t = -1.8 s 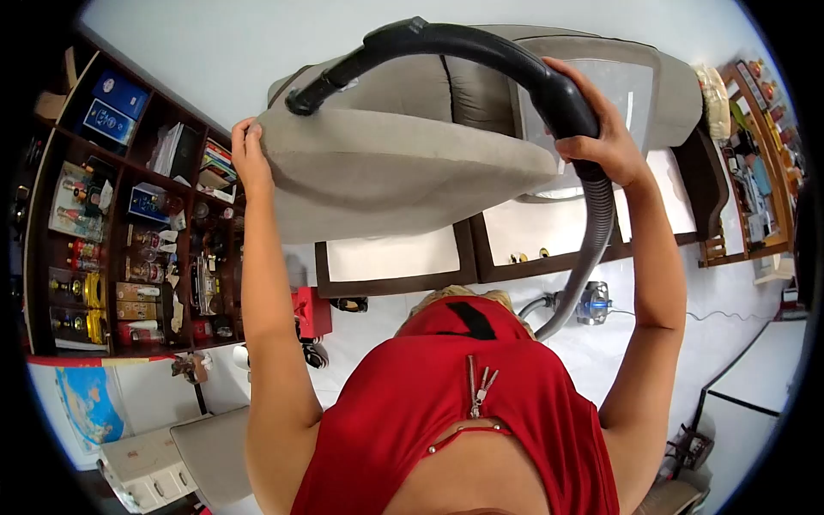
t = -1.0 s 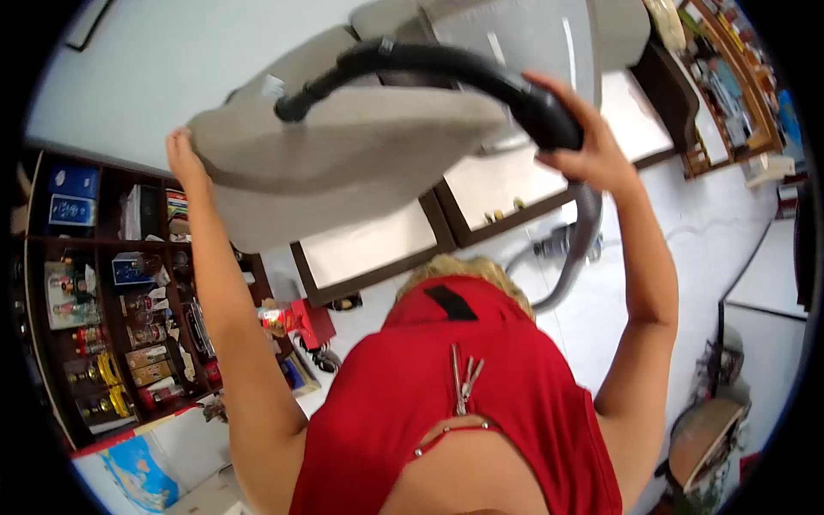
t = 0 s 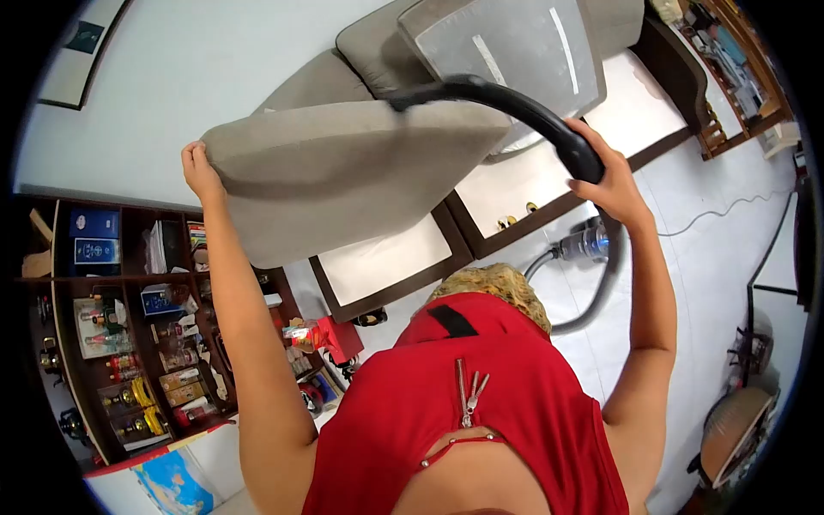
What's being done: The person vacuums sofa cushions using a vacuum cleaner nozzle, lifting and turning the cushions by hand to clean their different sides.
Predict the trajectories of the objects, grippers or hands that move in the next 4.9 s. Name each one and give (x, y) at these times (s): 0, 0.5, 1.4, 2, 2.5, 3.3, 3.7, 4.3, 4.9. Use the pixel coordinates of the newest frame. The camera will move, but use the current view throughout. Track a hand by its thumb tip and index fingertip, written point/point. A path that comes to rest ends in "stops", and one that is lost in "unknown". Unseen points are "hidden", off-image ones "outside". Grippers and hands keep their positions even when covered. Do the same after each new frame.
large gray sofa cushion: (341, 176) (330, 185) (326, 193) (333, 186) (331, 197) (327, 207) (324, 200) (328, 189) (336, 181)
black vacuum hose handle with nozzle: (515, 106) (434, 117) (440, 133) (436, 99) (503, 102) (511, 128) (428, 160) (534, 127) (436, 154)
left hand: (198, 145)/(201, 142) (195, 157)/(198, 153) (190, 161)/(195, 157) (196, 169)/(198, 166) (186, 209)/(188, 201) (183, 225)/(184, 218) (182, 200)/(183, 192) (186, 180)/(189, 169) (206, 143)/(210, 132)
right hand: (579, 183)/(567, 121) (532, 207)/(508, 127) (535, 209)/(509, 140) (544, 203)/(527, 117) (583, 189)/(565, 120) (605, 210)/(582, 135) (542, 247)/(520, 168) (594, 219)/(590, 159) (550, 230)/(534, 175)

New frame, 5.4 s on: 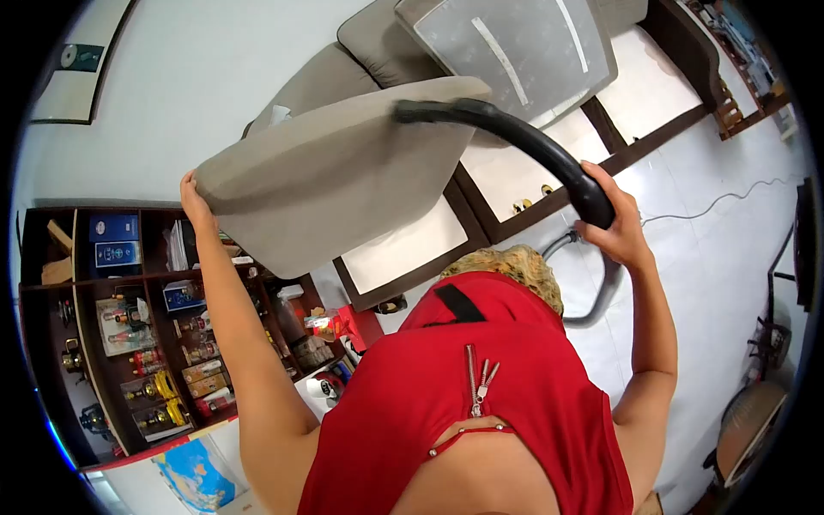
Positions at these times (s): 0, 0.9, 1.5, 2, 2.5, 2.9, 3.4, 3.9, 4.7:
large gray sofa cushion: (341, 174) (330, 201) (336, 206) (334, 216) (333, 213) (331, 207) (330, 198) (333, 188) (334, 176)
black vacuum hose handle with nozzle: (525, 136) (353, 132) (388, 98) (493, 107) (508, 112) (422, 155) (522, 129) (427, 171) (386, 216)
left hand: (192, 181)/(196, 169) (201, 215)/(203, 199) (200, 247)/(199, 230) (192, 252)/(194, 249) (198, 243)/(193, 252) (198, 231)/(192, 243) (196, 217)/(189, 229) (197, 194)/(185, 209) (201, 166)/(186, 179)
right hand: (584, 228)/(582, 164) (502, 197)/(433, 112) (507, 154)/(460, 83) (585, 178)/(566, 115) (594, 196)/(576, 125) (525, 210)/(492, 153) (586, 218)/(581, 156) (514, 229)/(493, 184) (482, 245)/(450, 234)

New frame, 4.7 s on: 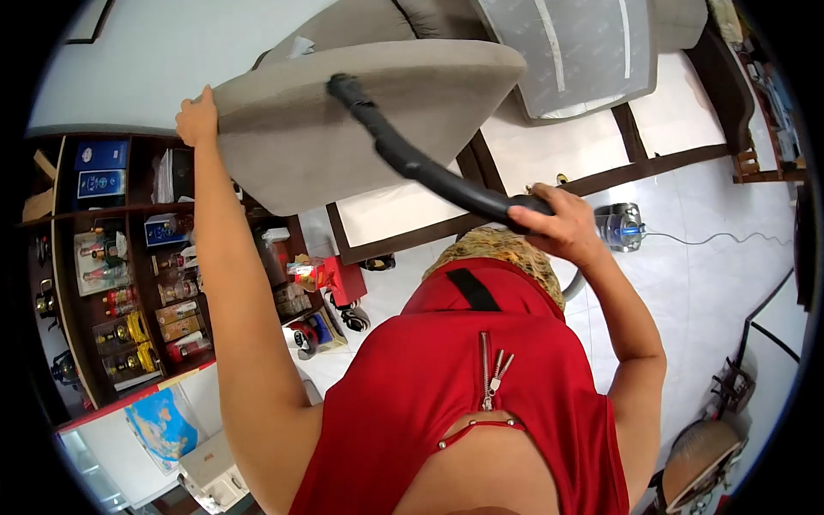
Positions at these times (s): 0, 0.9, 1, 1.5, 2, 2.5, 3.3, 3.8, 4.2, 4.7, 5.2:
large gray sofa cushion: (358, 118) (361, 122) (360, 125) (361, 139) (358, 144) (355, 143) (308, 178) (316, 173) (359, 159) (382, 168) (383, 143)
black vacuum hose handle with nozzle: (431, 175) (577, 136) (605, 141) (601, 134) (613, 117) (596, 120) (509, 112) (547, 90) (585, 77) (511, 138) (660, 88)
left hand: (209, 86)/(187, 101) (199, 114)/(183, 126) (196, 121)/(182, 133) (192, 142)/(182, 148) (189, 150)/(182, 156) (333, 153)/(322, 110) (334, 179)/(322, 131) (322, 160)/(311, 117) (419, 122)/(396, 68) (429, 169)/(388, 123) (400, 154)/(358, 114)
right hand: (527, 229)/(507, 212) (603, 218)/(614, 179) (622, 221)/(637, 182) (641, 225)/(647, 174) (650, 213)/(659, 159) (639, 220)/(648, 164) (577, 217)/(580, 150) (594, 253)/(628, 176) (621, 254)/(661, 173) (607, 270)/(608, 185) (709, 237)/(726, 158)

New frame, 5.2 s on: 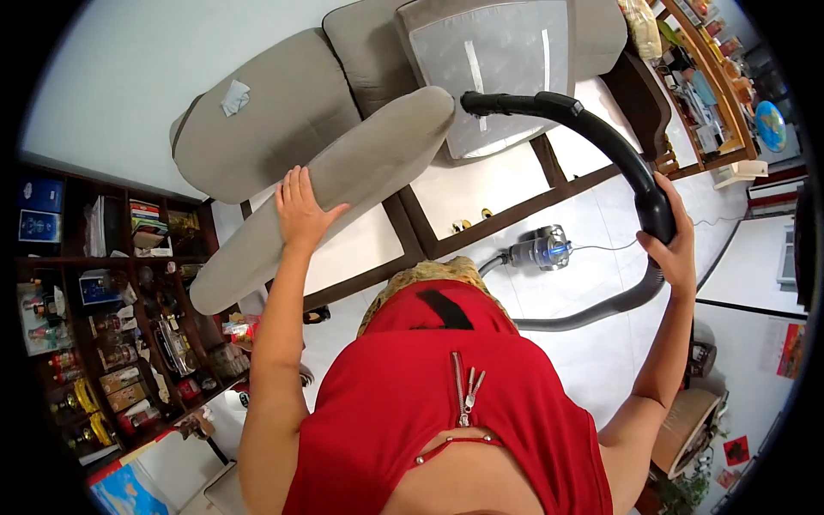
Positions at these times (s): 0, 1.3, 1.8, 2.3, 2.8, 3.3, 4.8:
large gray sofa cushion: (328, 196) (334, 156) (313, 146) (308, 136) (319, 129) (332, 132) (360, 128)
black vacuum hose handle with nozzle: (592, 129) (486, 133) (377, 166) (472, 97) (458, 121) (487, 67) (518, 69)
left hand: (343, 205)/(304, 166) (299, 153)/(290, 111) (277, 112)/(276, 94) (282, 102)/(271, 85) (281, 100)/(271, 84) (294, 106)/(270, 91) (354, 92)/(326, 57)
right hand: (643, 241)/(651, 176) (542, 199)/(543, 158) (461, 212)/(431, 190) (514, 164)/(509, 121) (507, 162)/(490, 132) (522, 132)/(527, 96) (546, 130)/(544, 102)

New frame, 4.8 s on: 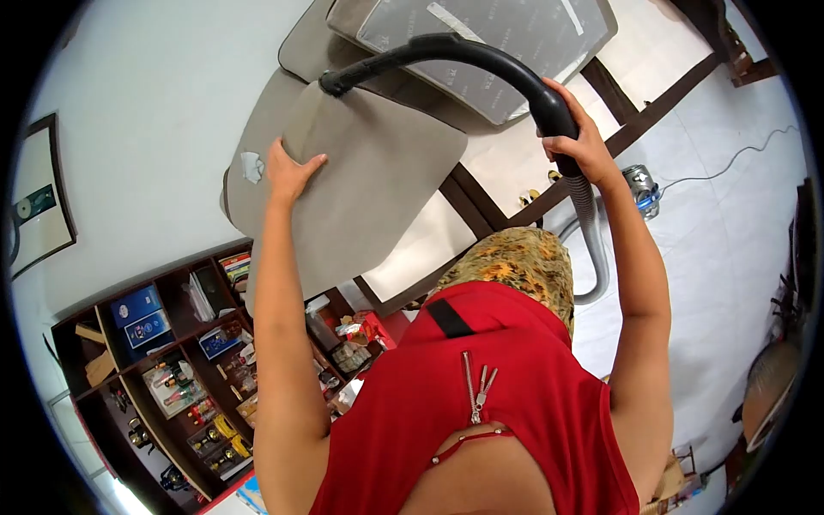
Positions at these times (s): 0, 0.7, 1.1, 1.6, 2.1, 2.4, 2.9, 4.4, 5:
large gray sofa cushion: (350, 187) (362, 197) (370, 199) (364, 200) (322, 243) (267, 293) (313, 207) (305, 198) (299, 223)
black vacuum hose handle with nozzle: (476, 54) (520, 67) (540, 98) (535, 106) (534, 105) (487, 82) (369, 124) (235, 207) (134, 224)
left hand: (322, 157)/(277, 135) (353, 194)/(306, 157) (371, 183)/(319, 132) (355, 166)/(322, 117) (251, 245)/(195, 207) (191, 337)/(139, 311) (227, 264)/(191, 240) (198, 237)/(202, 235) (205, 258)/(204, 250)
right hand: (550, 144)/(542, 84) (601, 165)/(589, 104) (592, 169)/(588, 124) (586, 175)/(579, 129) (616, 236)/(620, 154) (629, 303)/(642, 155) (544, 321)/(564, 170) (369, 328)/(251, 238) (176, 266)/(131, 193)

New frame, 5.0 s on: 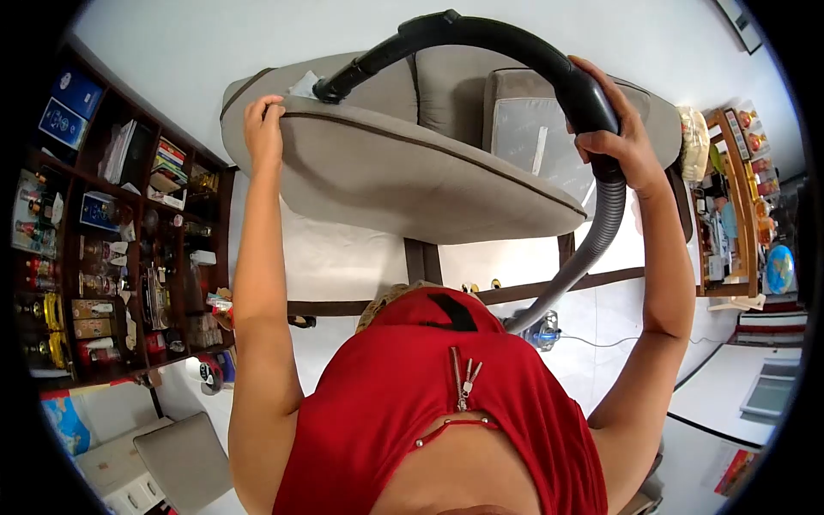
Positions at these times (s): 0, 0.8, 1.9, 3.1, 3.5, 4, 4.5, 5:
large gray sofa cushion: (412, 174) (411, 172) (405, 172) (428, 163) (450, 156) (443, 153) (445, 149) (429, 151)
black vacuum hose handle with nozzle: (489, 35) (583, 115) (627, 212) (620, 209) (558, 191) (557, 205) (512, 201) (502, 232)
left hand: (276, 107)/(281, 100) (265, 100)/(270, 95) (272, 79)/(266, 82) (327, 64)/(299, 59) (372, 49)/(352, 36) (375, 41)/(348, 31) (382, 40)/(352, 26) (372, 33)/(342, 21)
right hand: (586, 144)/(569, 66) (654, 222)/(645, 145) (659, 308)/(673, 252) (628, 309)/(652, 266) (580, 286)/(605, 249) (554, 306)/(585, 275) (514, 289)/(542, 269) (492, 315)/(519, 295)

